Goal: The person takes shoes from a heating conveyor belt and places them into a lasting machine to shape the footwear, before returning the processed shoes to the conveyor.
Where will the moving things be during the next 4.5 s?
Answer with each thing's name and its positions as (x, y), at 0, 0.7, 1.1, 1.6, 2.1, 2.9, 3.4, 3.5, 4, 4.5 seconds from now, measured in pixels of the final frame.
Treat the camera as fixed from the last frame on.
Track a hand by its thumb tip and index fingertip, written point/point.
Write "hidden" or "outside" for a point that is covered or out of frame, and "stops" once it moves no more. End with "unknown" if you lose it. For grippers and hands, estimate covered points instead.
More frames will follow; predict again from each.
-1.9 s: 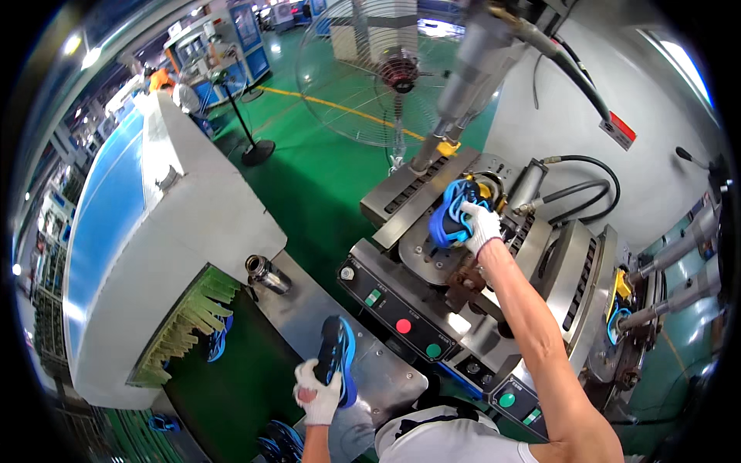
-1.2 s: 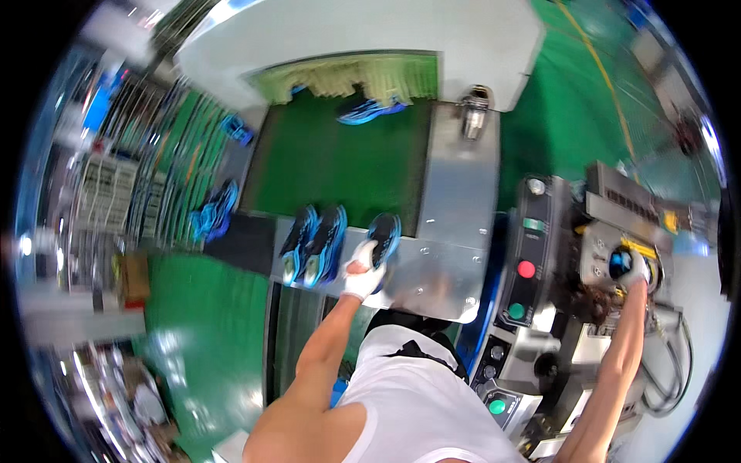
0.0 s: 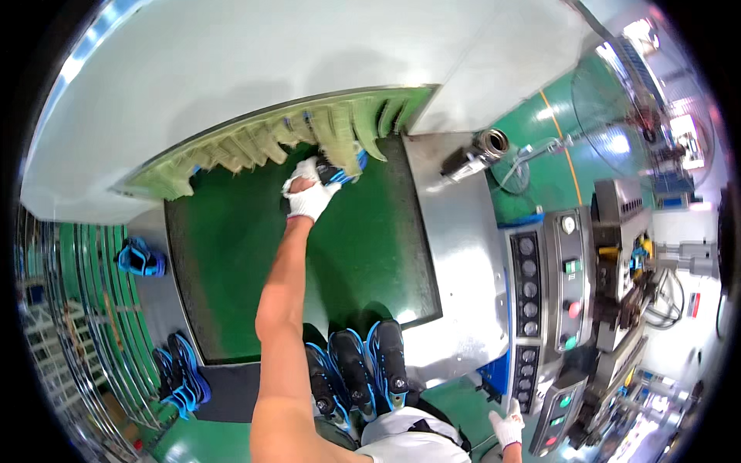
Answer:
black and blue sneaker: (388, 361) (388, 361) (388, 361) (388, 361) (388, 361) (388, 361) (387, 352) (390, 340) (488, 382) outside
black and blue sneaker: (333, 169) (590, 434) outside outside (619, 402) (619, 387) stops
black and blue sneaker: (623, 392) (623, 392) (623, 392) (600, 376) (601, 400) (433, 346) (430, 349) (426, 335) (489, 413) outside
left hand: (337, 183)/(316, 158) (546, 417)/(572, 409) (604, 411)/(616, 396) (602, 374)/(606, 360) (582, 404)/(595, 379) (427, 362)/(396, 349) (405, 382)/(380, 368) (404, 370)/(384, 351) (471, 408)/(485, 377) outside
right hand: (490, 416)/(515, 400) (527, 425)/(544, 399) outside/(548, 457) outside (608, 403)/(608, 400) (573, 389)/(597, 380) (429, 388)/(453, 357) (411, 365)/(431, 352) (470, 423)/(458, 428) outside

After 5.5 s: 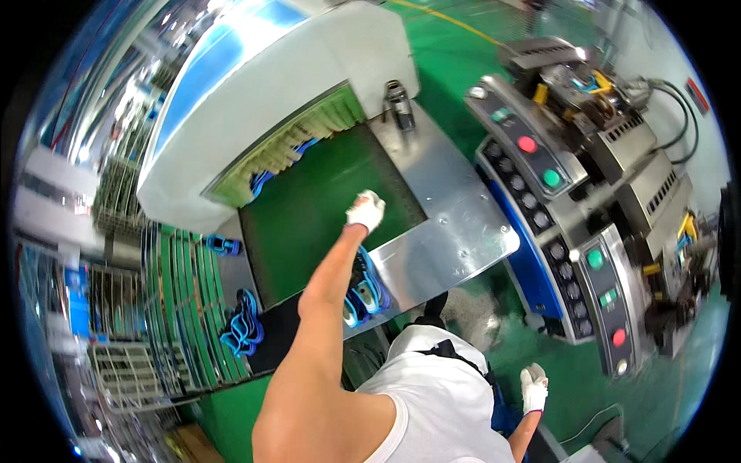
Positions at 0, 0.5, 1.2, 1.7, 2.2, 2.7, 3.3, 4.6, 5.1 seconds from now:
black and blue sneaker: (586, 83) (586, 83) (586, 83) (586, 83) (586, 83) (591, 106) (579, 78) (388, 248) (395, 265)
black and blue sneaker: (306, 145) (306, 145) (326, 165) (460, 206) (630, 210) (622, 243) (612, 177) (587, 91) (587, 91)
left hand: (388, 205)/(382, 205) (326, 169)/(319, 158) (332, 181)/(323, 172) (437, 199)/(438, 175) (547, 137)/(549, 117) (575, 115)/(581, 94) (570, 84)/(563, 60) (411, 266)/(389, 257) (293, 205)/(285, 200)
right hand: (524, 374)/(535, 365) (530, 362)/(533, 365) (516, 329)/(521, 327) (472, 235)/(459, 230) (631, 256)/(621, 221) (621, 274)/(615, 263) (616, 209)/(613, 204) (540, 179)/(555, 152) (549, 238)/(569, 209)

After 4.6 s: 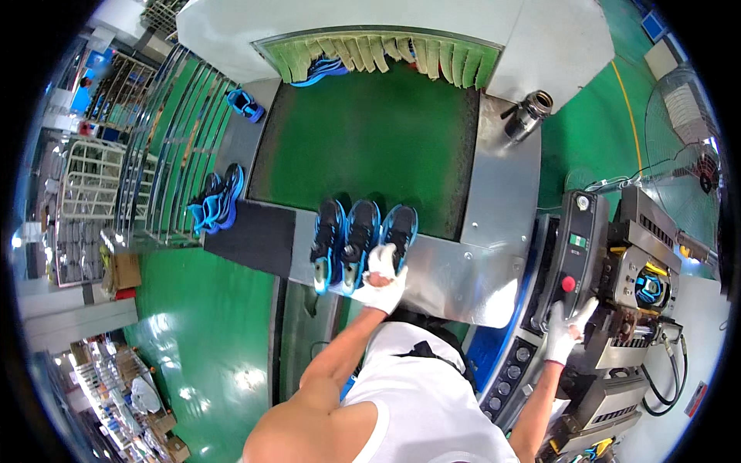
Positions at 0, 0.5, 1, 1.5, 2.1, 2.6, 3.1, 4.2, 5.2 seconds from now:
black and blue sneaker: (397, 237) (387, 258) stops
black and blue sneaker: (578, 451) (578, 451) (578, 451) (578, 451) (578, 451) (573, 427) (549, 428) (414, 267) (414, 267)
black and blue sneaker: (321, 72) (321, 72) (320, 75) (455, 231) outside outside (571, 447) (580, 451) (580, 451)
left hand: (403, 270)/(391, 248) (336, 117)/(333, 106) (322, 77)/(313, 75) (447, 260)/(453, 253) (559, 446)/(579, 433) (572, 429)/(588, 415) (531, 416)/(559, 398) (408, 201)/(411, 185) (377, 107)/(377, 95)
right hand: (563, 306)/(594, 300) (523, 341)/(557, 339) (472, 366)/(499, 367) (432, 274)/(461, 258) outside outside (574, 444)/(574, 443) (499, 381)/(537, 383) (413, 402)/(428, 408)

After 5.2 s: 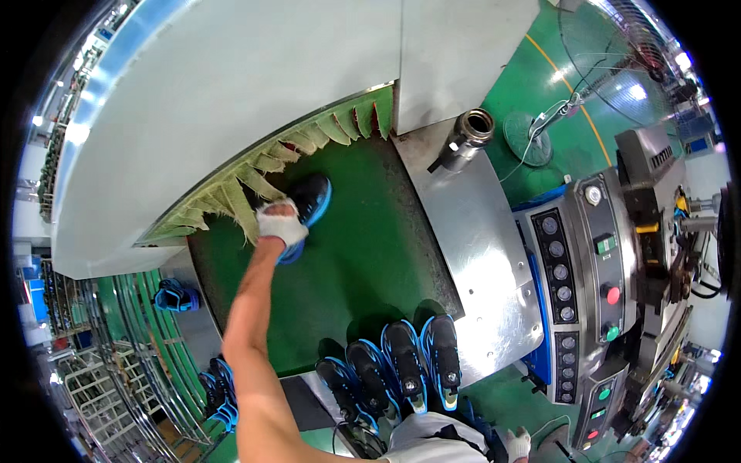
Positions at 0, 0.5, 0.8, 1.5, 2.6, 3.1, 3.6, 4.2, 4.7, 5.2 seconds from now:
black and blue sneaker: (681, 229) (681, 229) (681, 229) (681, 229) (681, 229) (681, 229) (681, 229) (645, 211) (674, 255) (472, 341)
black and blue sneaker: (301, 212) (522, 366) (610, 379) (648, 380) (638, 367) (625, 378) (637, 364) (623, 385) (677, 291) (623, 196)
left hand: (296, 225)/(287, 211) (500, 399)/(509, 345) (581, 350)/(595, 317) (555, 333)/(559, 305) (415, 319)/(408, 310) (405, 325)/(388, 307) (593, 297)/(604, 272) (639, 212)/(645, 194) (648, 262)/(662, 229) (473, 363)/(458, 347)
right hand: (505, 432)/(519, 425) (532, 366)/(511, 356) (597, 384)/(595, 370) (622, 413)/(632, 382) (634, 392)/(639, 378) (618, 416)/(618, 394) (615, 398)/(615, 398) (606, 410)/(606, 396) (664, 313)/(662, 304) (625, 199)/(625, 199)

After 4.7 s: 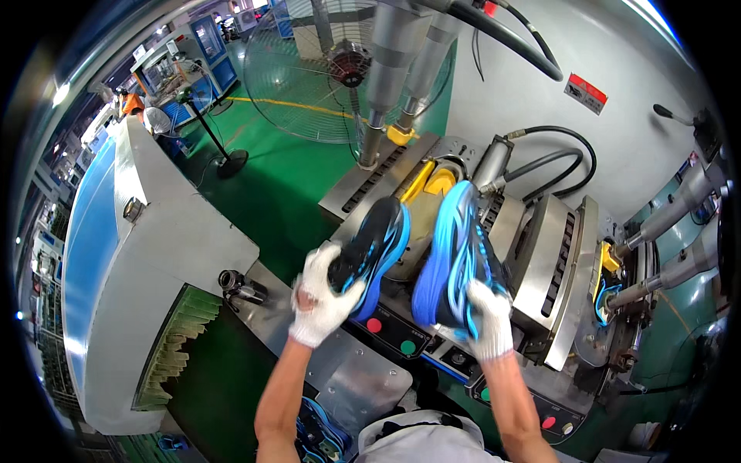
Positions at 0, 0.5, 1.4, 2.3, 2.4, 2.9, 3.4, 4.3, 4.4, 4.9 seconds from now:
black and blue sneaker: (370, 257) (331, 410) (329, 405) (329, 405) (329, 405) (329, 405) (329, 405) hidden hidden hidden
black and blue sneaker: (606, 300) (606, 300) (606, 300) (606, 300) (606, 300) (606, 300) (606, 300) (606, 300) (606, 300) (575, 301)
black and blue sneaker: (457, 260) (412, 209) (419, 192) stops
black and blue sneaker: hidden hidden hidden hidden hidden (207, 371) (209, 374) (544, 430) (571, 425) (568, 438)
left hand: (362, 284)/(343, 250) (356, 425)/(328, 418) (260, 396)/(246, 387) (181, 340)/(176, 338) (183, 344)/(177, 340) (231, 392)/(212, 389) (221, 374)/(209, 364) (546, 392)/(557, 363) (576, 350)/(574, 324) (582, 290)/(574, 265)
right hand: (472, 289)/(470, 281) (424, 207)/(428, 205) (416, 349)/(421, 316) (363, 418)/(368, 395) (362, 417)/(368, 394) (358, 412)/(366, 390) (339, 416)/(358, 396) (527, 455)/(527, 426) (539, 452)/(550, 426) outside/(549, 459)

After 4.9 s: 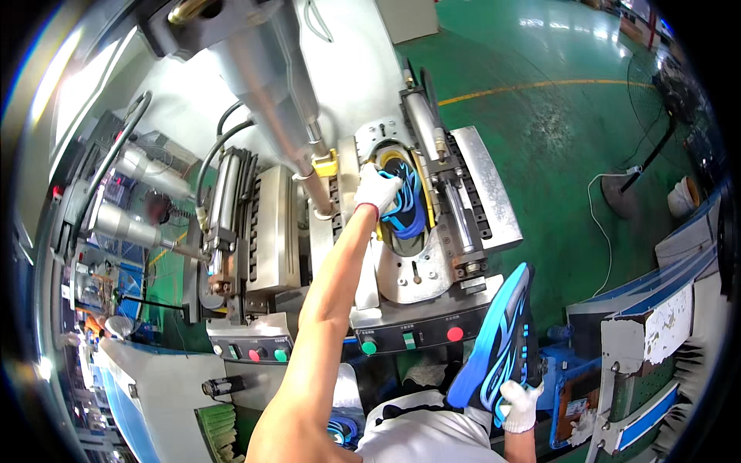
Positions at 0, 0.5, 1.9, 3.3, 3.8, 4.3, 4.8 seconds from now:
black and blue sneaker: hidden hidden (320, 408) (659, 376) hidden hidden hidden
black and blue sneaker: (402, 199) (334, 362) (334, 380) (637, 436) (651, 405) hidden hidden
black and blue sneaker: (498, 341) (382, 207) (391, 197) (391, 197) (391, 197) hidden hidden
left hand: (399, 184)/(377, 171) (330, 376)/(312, 357) (342, 406)/(322, 412) (657, 384)/(667, 355) (464, 414)/(461, 398) (291, 454)/(284, 452) outside
right hand: (499, 389)/(517, 366) (406, 206)/(415, 203) (349, 398)/(344, 378) (645, 431)/(650, 439) (537, 401)/(545, 384) (384, 409)/(385, 391) (289, 414)/(270, 400)

